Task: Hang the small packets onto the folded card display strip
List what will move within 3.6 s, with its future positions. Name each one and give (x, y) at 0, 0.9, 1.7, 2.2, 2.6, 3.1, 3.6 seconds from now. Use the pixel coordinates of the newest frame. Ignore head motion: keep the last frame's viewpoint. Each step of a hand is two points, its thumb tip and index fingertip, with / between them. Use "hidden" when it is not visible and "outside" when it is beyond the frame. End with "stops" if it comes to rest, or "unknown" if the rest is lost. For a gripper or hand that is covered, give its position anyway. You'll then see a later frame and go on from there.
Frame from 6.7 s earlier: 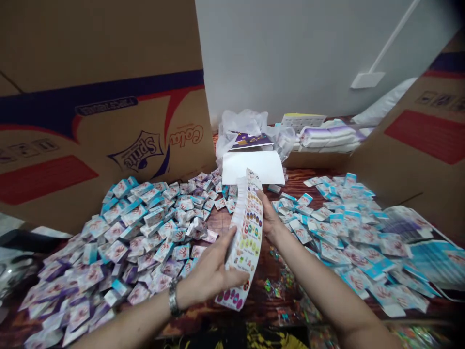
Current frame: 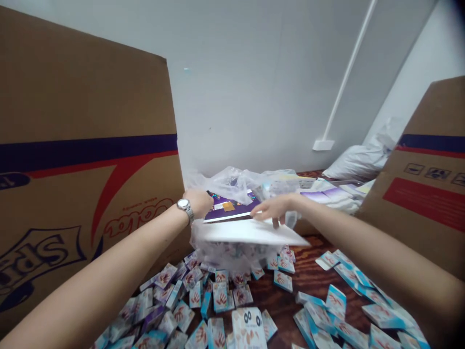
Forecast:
pink printed card with white back: (251, 232) (255, 223) (234, 216) (232, 208) (234, 208) (237, 204) (243, 210)
translucent white plastic bag: (232, 199) (235, 193) (235, 223) (234, 227) (239, 225) (235, 223) (236, 221)
right hand: (258, 222)/(252, 219) (242, 207)/(235, 203) (255, 214)/(235, 209) (240, 198)/(231, 188) (224, 211)/(228, 194) (261, 180)/(257, 170) (249, 180)/(250, 174)

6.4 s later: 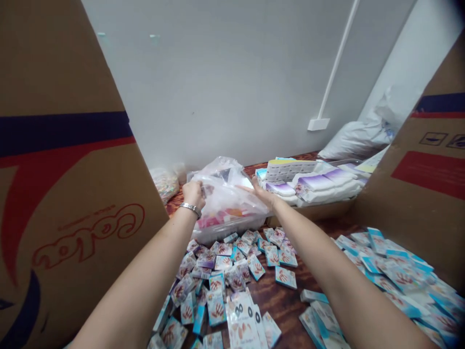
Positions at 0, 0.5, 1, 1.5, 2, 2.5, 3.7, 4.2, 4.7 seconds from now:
stack of long printed display strips: (245, 328) (245, 328) (245, 328) (245, 328) (245, 328) (245, 328) (245, 328) outside outside
phone in a flower-pattern case: hidden hidden outside outside outside (191, 335) (227, 199) stops
translucent white plastic bag: (227, 194) (225, 190) (224, 186) (223, 184) (224, 189) (222, 192) (221, 183) stops
right hand: (249, 180)/(236, 191) (238, 187)/(236, 190) (236, 202)/(236, 197) (236, 202)/(239, 198) (237, 201)/(236, 199) (237, 202)/(235, 198) (265, 305)/(250, 274) outside unknown

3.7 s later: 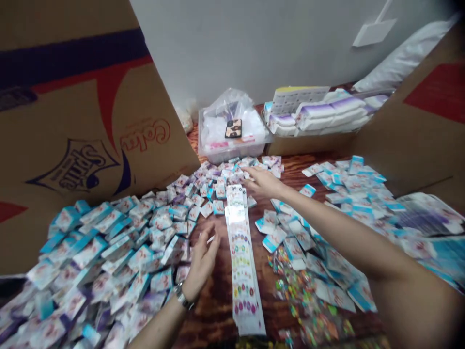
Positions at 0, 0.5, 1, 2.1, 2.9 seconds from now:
stack of long printed display strips: (242, 258) (241, 265) (241, 280) (238, 272) (237, 272)
left hand: (218, 235)/(216, 224) (240, 284)/(240, 265) (243, 309)/(240, 281) outside outside
right hand: (246, 181)/(240, 169) (247, 274)/(250, 247) (247, 297)/(254, 264) (221, 207)/(229, 208) (227, 200)/(228, 197)

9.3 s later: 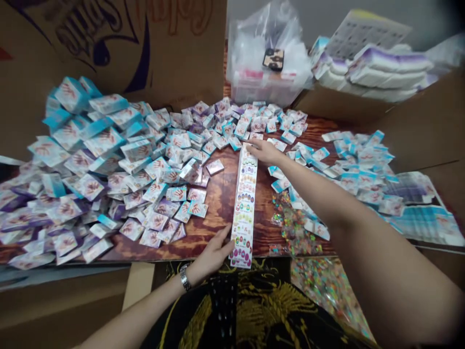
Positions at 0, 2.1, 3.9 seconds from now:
left hand: (238, 240)/(237, 221) (242, 237)/(242, 223) (244, 151)/(246, 155)
right hand: (247, 147)/(245, 143) (269, 174)/(266, 164) (256, 150)/(248, 150)

